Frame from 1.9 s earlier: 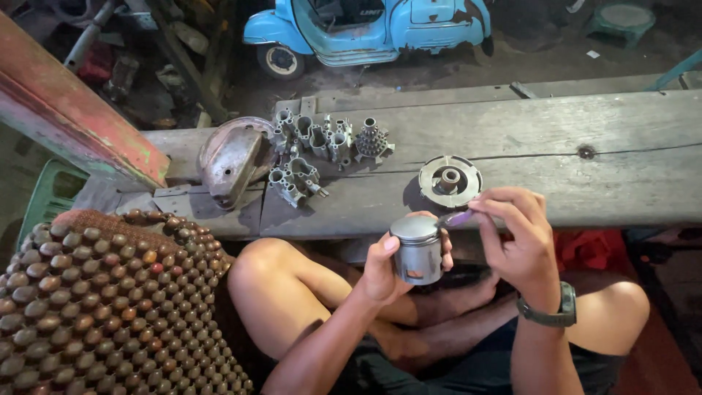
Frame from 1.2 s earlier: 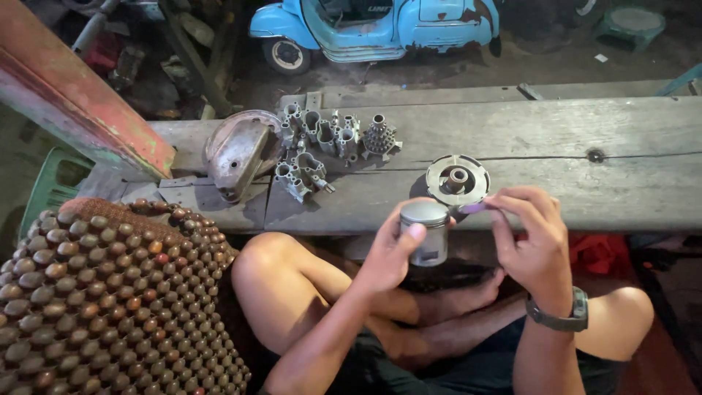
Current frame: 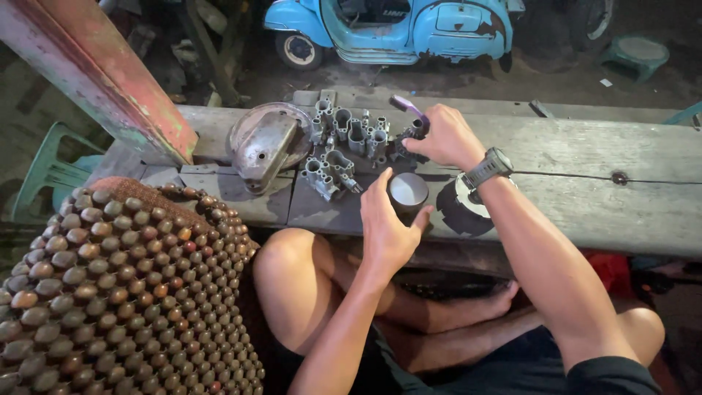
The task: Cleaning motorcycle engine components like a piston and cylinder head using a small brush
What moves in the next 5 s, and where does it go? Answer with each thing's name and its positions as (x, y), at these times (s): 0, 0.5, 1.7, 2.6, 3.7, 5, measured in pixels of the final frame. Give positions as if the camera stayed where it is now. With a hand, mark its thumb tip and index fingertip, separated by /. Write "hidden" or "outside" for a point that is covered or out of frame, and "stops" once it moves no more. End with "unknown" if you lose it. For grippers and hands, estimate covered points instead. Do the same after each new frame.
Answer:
silver piston: (407, 197) (416, 152) stops
purple toothbrush: (417, 113) (514, 102) outside outside (546, 127) (607, 172)
conical finned metal engine part: (412, 139) (492, 137) outside hidden hidden hidden
grey carburetor body: (330, 174) (330, 174) (330, 174) (330, 174) (330, 174) (413, 122)
left hand: (432, 213)/(391, 169) (447, 210)/(393, 168) outside outside (362, 147)/(322, 87) (423, 153)/(410, 98)
right hand: (407, 143)/(430, 134) (489, 141)/(521, 132) outside outside (544, 149)/(536, 115) (596, 186)/(601, 154)

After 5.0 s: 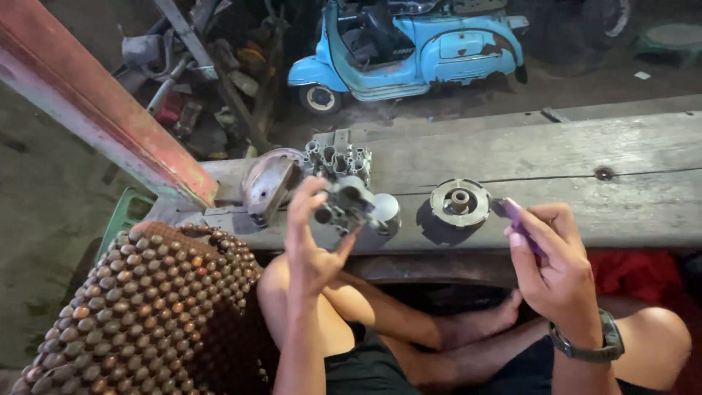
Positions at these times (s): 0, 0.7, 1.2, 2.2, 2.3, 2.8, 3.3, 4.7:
purple toothbrush: (520, 226) (501, 226) (468, 246) (489, 229) (488, 227) (483, 239) (508, 268) (485, 238)
grey carburetor body: (344, 204) (424, 249) (425, 254) (444, 252) (446, 252) (443, 252) (420, 251) (444, 259)
left hand: (358, 228)/(323, 195) (432, 278)/(400, 221) (434, 279)/(401, 233) (447, 275)/(427, 237) (447, 273)/(429, 236) (445, 272)/(423, 236) (424, 267)/(402, 260) (435, 279)/(431, 265)
right hand: (515, 240)/(510, 210) (503, 232)/(500, 223) (475, 238)/(464, 236) (489, 241)/(472, 229) (486, 240)/(470, 227) (483, 248)/(467, 234) (514, 290)/(519, 266) (467, 277)/(463, 241)

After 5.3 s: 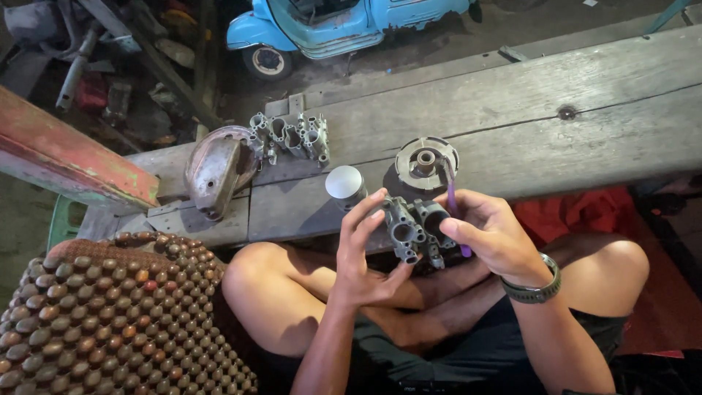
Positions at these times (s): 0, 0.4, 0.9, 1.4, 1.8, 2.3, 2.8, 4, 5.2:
silver piston: (346, 188) (346, 188) (346, 188) (335, 205) (488, 246) (629, 341) (650, 364) (395, 260) (373, 265)
purple toothbrush: (453, 204) (453, 204) (478, 210) (593, 254) outside outside outside (477, 262) (410, 259)
grey carburetor body: (417, 229) (418, 228) (441, 238) (527, 263) (683, 321) outside hidden hidden hidden
left hand: (421, 252)/(382, 210) (423, 253)/(391, 212) (438, 270)/(392, 208) (351, 212)/(304, 183) (475, 263)/(460, 200) (614, 334)/(595, 272) (642, 366)/(612, 304) (379, 247)/(401, 228) (346, 249)/(377, 228)
right hand: (443, 228)/(434, 211) (443, 222)/(434, 210) (465, 226)/(457, 215) (571, 267)/(555, 254) outside outside outside (492, 280)/(490, 259) (422, 255)/(414, 248)

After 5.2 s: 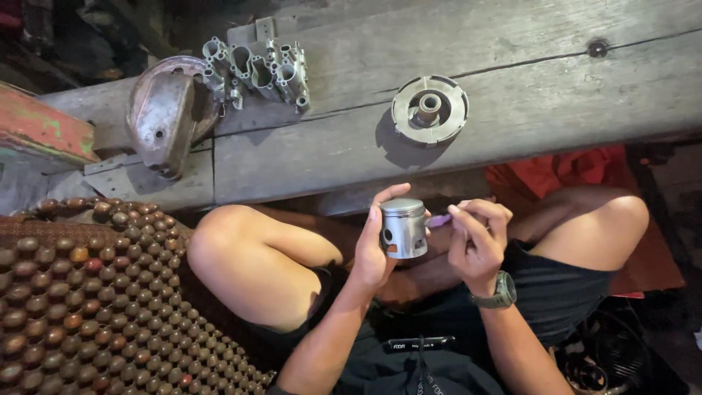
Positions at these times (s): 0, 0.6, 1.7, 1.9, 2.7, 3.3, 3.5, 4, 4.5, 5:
purple toothbrush: (442, 219) (440, 224) (438, 231) (441, 228) (455, 235) (444, 228) (444, 229) (443, 228) (444, 234) (446, 233)
left hand: (369, 209)/(402, 184) (382, 215)/(403, 184) (377, 220)/(400, 187) (372, 217)/(406, 186) (367, 213)/(415, 183) (392, 221)/(405, 180) (397, 221)/(402, 176) (389, 221)/(396, 178) (368, 218)/(400, 180) (368, 212)/(404, 177)
right hand: (456, 215)/(448, 208) (452, 217)/(444, 210) (459, 218)/(446, 217) (460, 217)/(447, 215) (468, 222)/(462, 219) (464, 216)/(455, 214) (463, 215)/(454, 213) (462, 217)/(453, 214) (461, 222)/(453, 220) (462, 224)/(455, 221)

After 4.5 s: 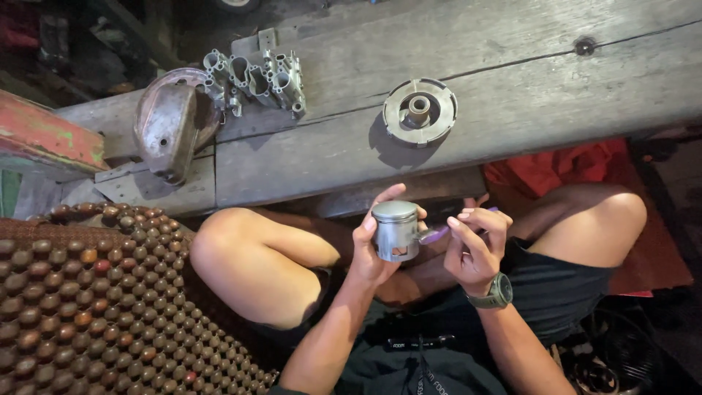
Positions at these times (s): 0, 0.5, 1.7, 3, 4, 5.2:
silver piston: (396, 230) (397, 226) (397, 229) (372, 185) (361, 212) (359, 213)
purple toothbrush: (440, 233) (442, 232) (441, 234) (455, 145) (462, 174) (458, 210)
left hand: (366, 219)/(397, 182) (365, 213)/(401, 178) (365, 215)/(403, 183) (347, 176)/(368, 129) (327, 201)/(363, 147) (321, 196)/(363, 143)
right hand: (457, 221)/(448, 219) (457, 223)/(450, 220) (456, 222)/(449, 221) (489, 142)/(468, 126) (478, 170)/(467, 157) (478, 194)/(469, 188)

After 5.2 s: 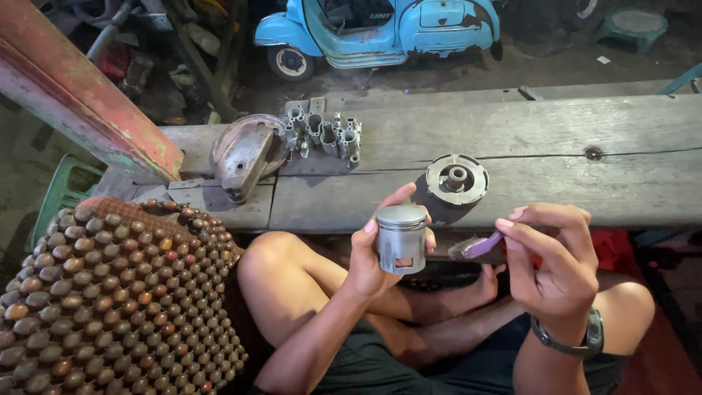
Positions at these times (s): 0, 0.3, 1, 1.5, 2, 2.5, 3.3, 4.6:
purple toothbrush: (488, 244) (487, 245) (484, 250) (478, 242) (462, 217) (464, 223) (472, 218) (462, 211)
left hand: (375, 221)/(411, 185) (374, 221)/(417, 189) (359, 217)/(412, 192) (360, 218)/(406, 194) (368, 228)/(402, 192) (396, 242)/(401, 193) (387, 224)/(403, 188) (395, 231)/(393, 191)
right hand: (504, 234)/(500, 227) (502, 237)/(499, 229) (503, 241)/(498, 232) (496, 239)/(489, 229) (476, 215)/(469, 206) (482, 216)/(473, 209) (490, 212)/(481, 205) (482, 206)/(471, 200)

